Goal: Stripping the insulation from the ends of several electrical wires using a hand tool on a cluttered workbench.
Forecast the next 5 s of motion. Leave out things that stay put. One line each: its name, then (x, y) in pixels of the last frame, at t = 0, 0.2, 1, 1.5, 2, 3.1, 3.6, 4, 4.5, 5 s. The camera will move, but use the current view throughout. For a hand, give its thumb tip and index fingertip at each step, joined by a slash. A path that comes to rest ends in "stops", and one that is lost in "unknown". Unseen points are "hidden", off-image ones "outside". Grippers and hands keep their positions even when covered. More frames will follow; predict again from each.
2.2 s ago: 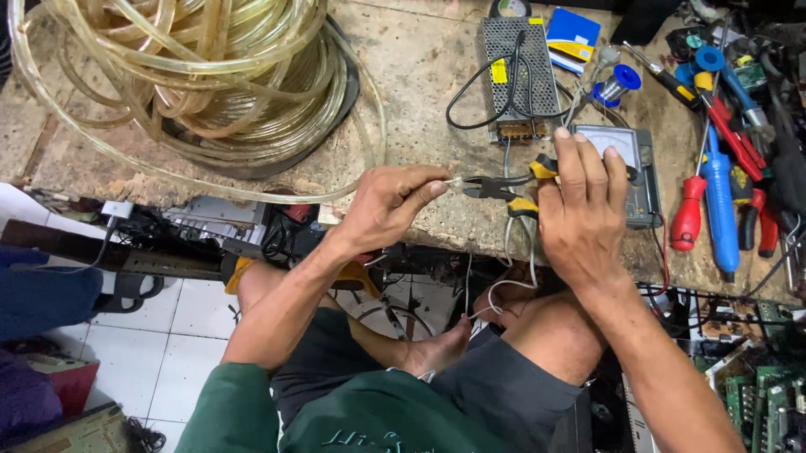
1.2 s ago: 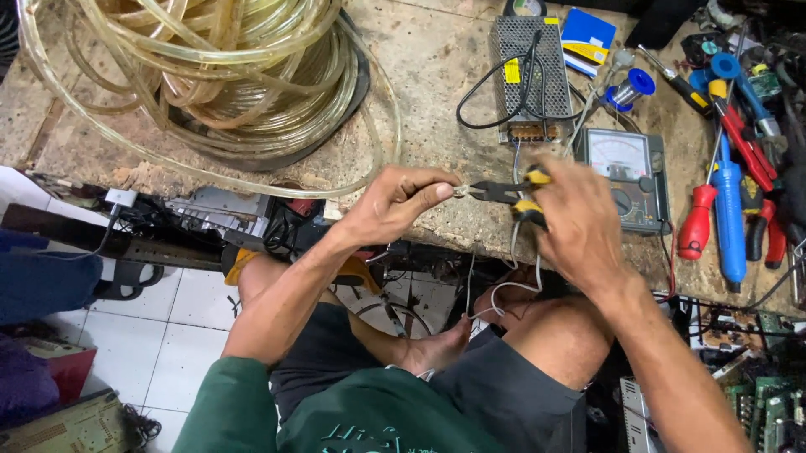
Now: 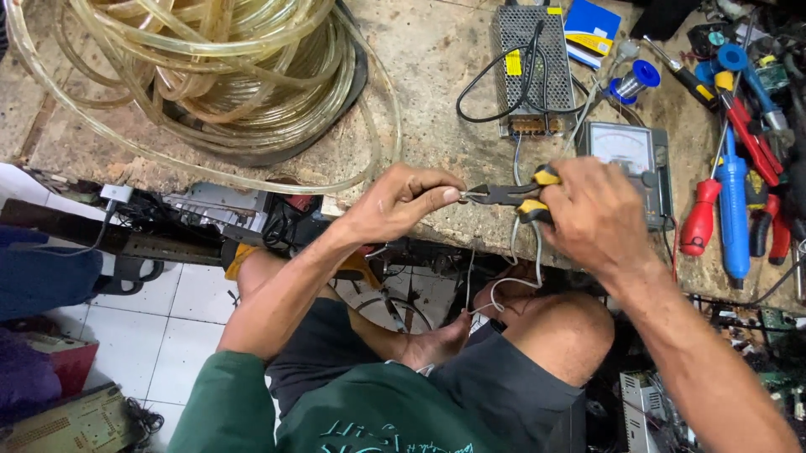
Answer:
yellow and black cutting pliers: (516, 196) (510, 220) (514, 210) (513, 218) (489, 240) (504, 232) (503, 228) (503, 234) (487, 250) (487, 262)
clear yellowish rope light cable: (461, 196) (462, 198) (463, 203) (459, 204) (449, 213) (456, 219) (456, 218) (454, 217) (455, 220) (436, 240)
left hand: (453, 192)/(471, 197) (454, 194)/(474, 192) (454, 198)/(470, 196) (472, 223)/(473, 197) (474, 228)/(446, 226) (461, 228)/(446, 223) (463, 229)/(447, 224) (468, 225)/(448, 222) (473, 234)/(451, 229) (451, 246)/(420, 247)
right hand: (541, 193)/(556, 199) (499, 234)/(520, 249) (549, 202)/(550, 212) (524, 239)/(541, 235) (471, 249)/(489, 268) (526, 233)/(529, 237) (535, 223)/(536, 223) (519, 256)/(532, 252) (472, 261)/(494, 281) (478, 303)/(483, 276)

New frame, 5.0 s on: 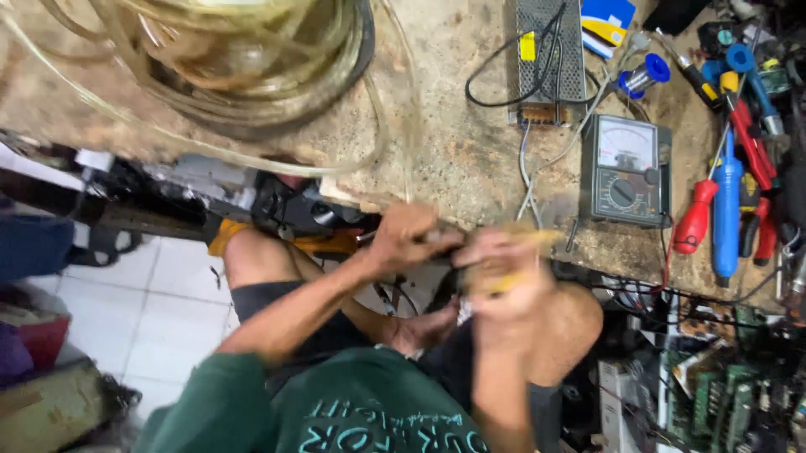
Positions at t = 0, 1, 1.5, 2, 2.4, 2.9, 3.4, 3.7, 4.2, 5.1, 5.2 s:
yellow and black cutting pliers: (501, 258) (528, 157) (574, 175) stops
clear yellowish rope light cable: (441, 233) (461, 161) (468, 171) (469, 179) (469, 179) (452, 170) (451, 170) (453, 173) (450, 177) (444, 187) (445, 188)
left hand: (456, 240)/(423, 240) (461, 172)/(468, 182) (464, 181)/(469, 185) (466, 183)/(479, 177) (463, 185)/(470, 172) (446, 176)/(458, 172) (445, 178)/(457, 170) (444, 179)/(454, 173) (441, 179)/(451, 171) (434, 186)/(445, 191) (436, 190)/(443, 197)
right hand: (483, 297)/(489, 270) (500, 160)/(500, 144) (476, 164)/(473, 156) (481, 171)/(484, 175) (483, 175)/(485, 181) (478, 161)/(482, 141) (466, 161)/(477, 146) (468, 165)/(483, 166) (464, 171)/(484, 178) (469, 167)/(466, 141) (463, 170)/(462, 138)

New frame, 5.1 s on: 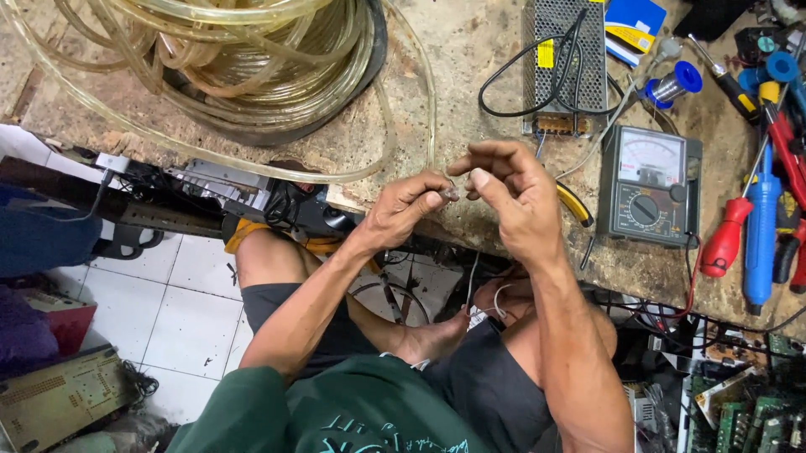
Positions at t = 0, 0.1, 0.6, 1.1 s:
right hand: (475, 174)/(474, 146) (469, 177)/(470, 143) (463, 186)/(473, 144) (462, 177)/(482, 155)

